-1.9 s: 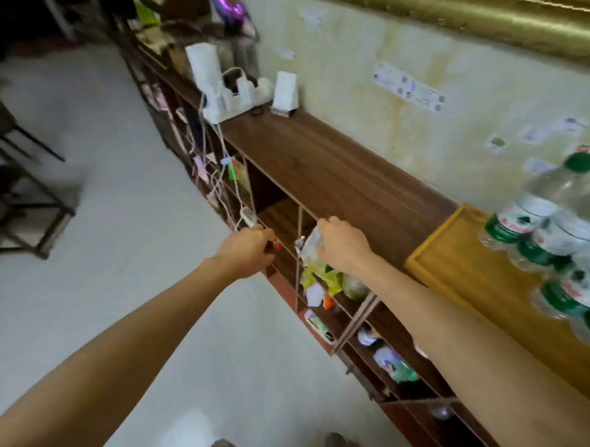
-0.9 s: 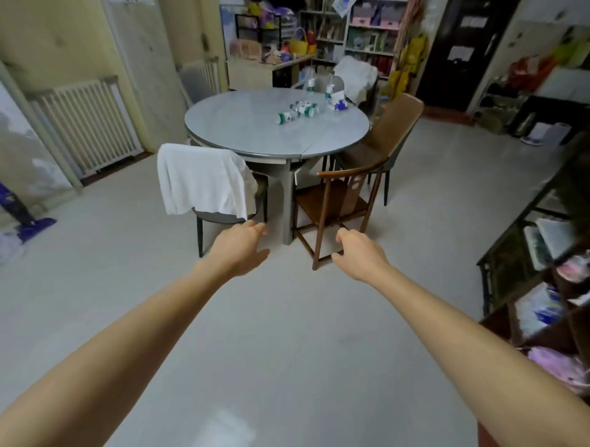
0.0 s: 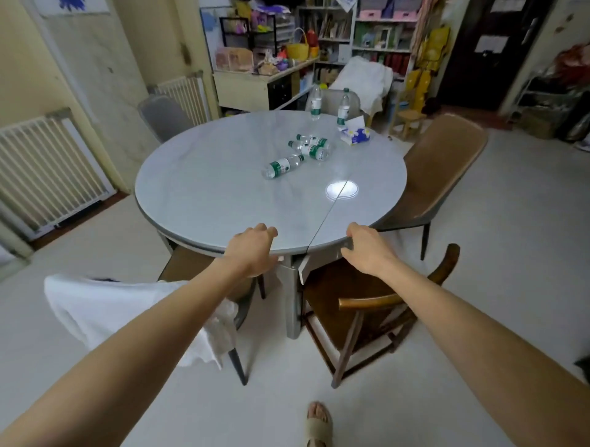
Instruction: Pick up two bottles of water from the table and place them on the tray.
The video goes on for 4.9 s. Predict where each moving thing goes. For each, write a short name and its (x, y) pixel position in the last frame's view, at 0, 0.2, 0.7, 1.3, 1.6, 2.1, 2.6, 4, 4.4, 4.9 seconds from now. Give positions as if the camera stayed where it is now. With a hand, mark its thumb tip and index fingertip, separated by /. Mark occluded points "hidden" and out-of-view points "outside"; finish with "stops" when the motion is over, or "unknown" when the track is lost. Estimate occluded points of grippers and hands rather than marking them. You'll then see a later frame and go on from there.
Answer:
clear water bottle with green cap: (282, 166) (282, 166) (282, 166) (284, 160) (283, 160) (284, 173) (335, 177) hidden hidden hidden
clear water bottle with green cap: (311, 152) (311, 152) (311, 152) (306, 147) (309, 155) (316, 180) (367, 196) hidden hidden hidden
left hand: (278, 254)/(274, 230) (280, 198)/(277, 179) (282, 162)/(279, 149) (284, 164)/(279, 156) (284, 165)/(278, 156) (287, 177)/(281, 169) (339, 183)/(335, 178) unknown
right hand: (343, 246)/(348, 236) (331, 192)/(336, 185) (307, 162)/(314, 154) (302, 151)/(308, 140) (307, 159)/(312, 148) (307, 180)/(321, 177) (355, 189)/(366, 189) unknown

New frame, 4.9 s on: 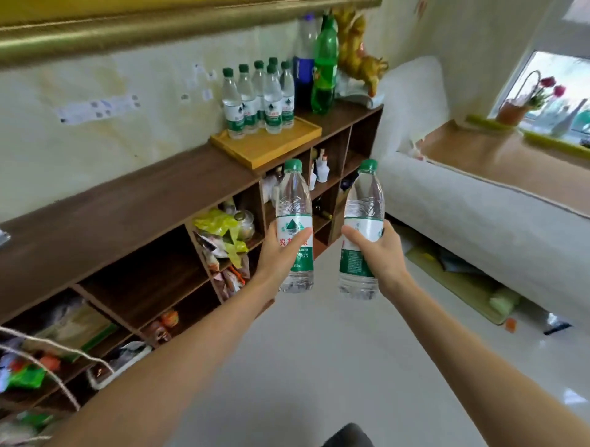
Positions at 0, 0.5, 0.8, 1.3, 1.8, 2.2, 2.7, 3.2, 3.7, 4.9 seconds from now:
clear water bottle with green cap: (294, 229) (296, 148) (268, 124) (249, 110) (247, 112) (244, 118) (245, 111) (243, 109) (244, 108) hidden
clear water bottle with green cap: (362, 230) (334, 128) (300, 107) (271, 96) (267, 102) (265, 109) (262, 104) (259, 102) (259, 102) hidden
left hand: (309, 228)/(294, 216) (306, 150)/(289, 144) (279, 130)/(262, 128) (261, 121)/(240, 113) (259, 123)/(241, 111) (257, 138)/(236, 129) (256, 129)/(239, 122) (256, 129)/(238, 122) (244, 132)/(233, 130) outside
right hand: (342, 225)/(359, 219) (322, 129)/(325, 128) (290, 109)/(292, 107) (263, 103)/(271, 95) (262, 116)/(266, 104) (270, 137)/(275, 132) (267, 131)/(273, 129) (266, 128)/(272, 129) (268, 130)/(274, 134) outside

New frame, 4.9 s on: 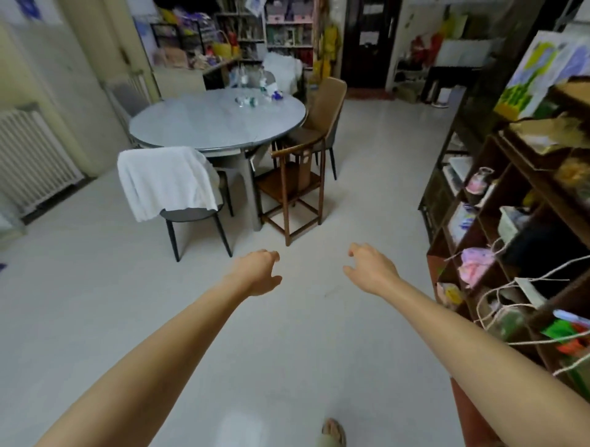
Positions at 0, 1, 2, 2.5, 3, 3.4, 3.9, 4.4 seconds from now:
left hand: (280, 275)/(277, 255) (337, 120)/(337, 118) (325, 91)/(320, 90) (295, 84)/(288, 84) (270, 88)/(262, 88) (255, 92)/(246, 93) (251, 101)/(240, 98) (252, 90)/(241, 91)
right hand: (346, 263)/(352, 254) (361, 119)/(364, 115) (340, 85)/(340, 83) (303, 79)/(300, 78) (276, 81)/(273, 80) (265, 81)/(264, 79) (260, 83)/(263, 80) (258, 76)/(259, 74)

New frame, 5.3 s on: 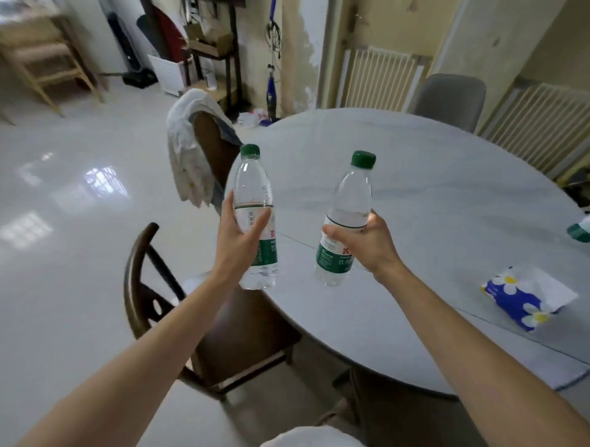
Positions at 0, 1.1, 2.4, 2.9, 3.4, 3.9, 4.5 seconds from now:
clear water bottle with green cap: (254, 219) outside outside outside outside outside outside
clear water bottle with green cap: (345, 219) outside outside outside outside outside outside
left hand: (267, 209)/(244, 187) outside outside outside outside outside outside
right hand: (325, 230)/(334, 216) outside outside outside outside outside outside

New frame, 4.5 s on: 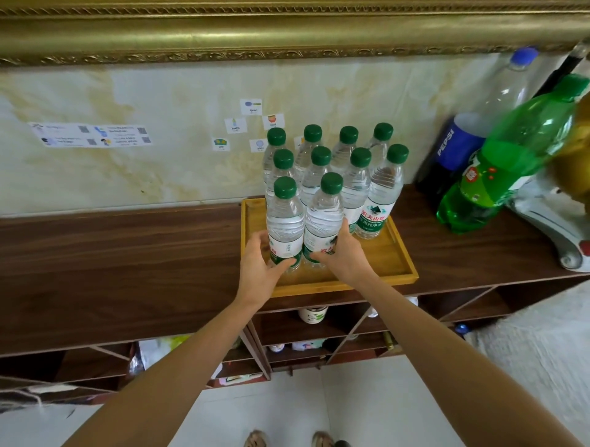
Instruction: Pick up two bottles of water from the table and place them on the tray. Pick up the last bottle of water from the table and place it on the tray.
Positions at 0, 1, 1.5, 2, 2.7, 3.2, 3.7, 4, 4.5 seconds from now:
left hand: (296, 259)/(274, 232) outside outside unknown
right hand: (311, 255)/(328, 219) (61, 391)/(59, 367) outside unknown

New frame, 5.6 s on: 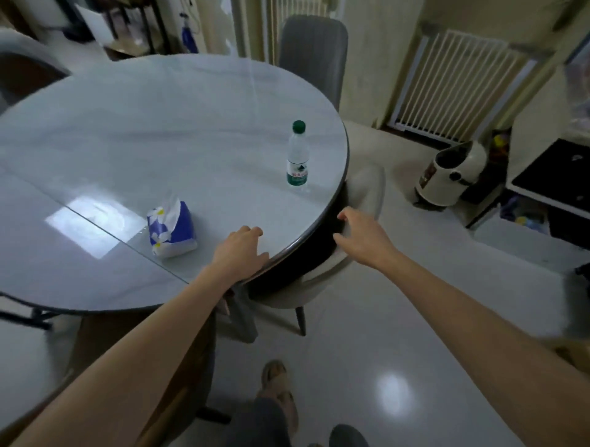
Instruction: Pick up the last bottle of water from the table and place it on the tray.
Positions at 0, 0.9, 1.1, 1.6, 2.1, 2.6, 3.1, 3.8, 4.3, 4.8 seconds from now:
clear water bottle with green cap: (298, 157) (289, 155) (266, 161) (177, 323) outside hidden hidden outside outside outside
left hand: (269, 250)/(261, 230) (269, 194)/(246, 178) (278, 191)/(239, 175) (228, 337)/(185, 350) outside unknown
right hand: (334, 233)/(339, 216) (280, 156)/(287, 143) (261, 156)/(259, 147) (163, 332)/(154, 320) outside unknown

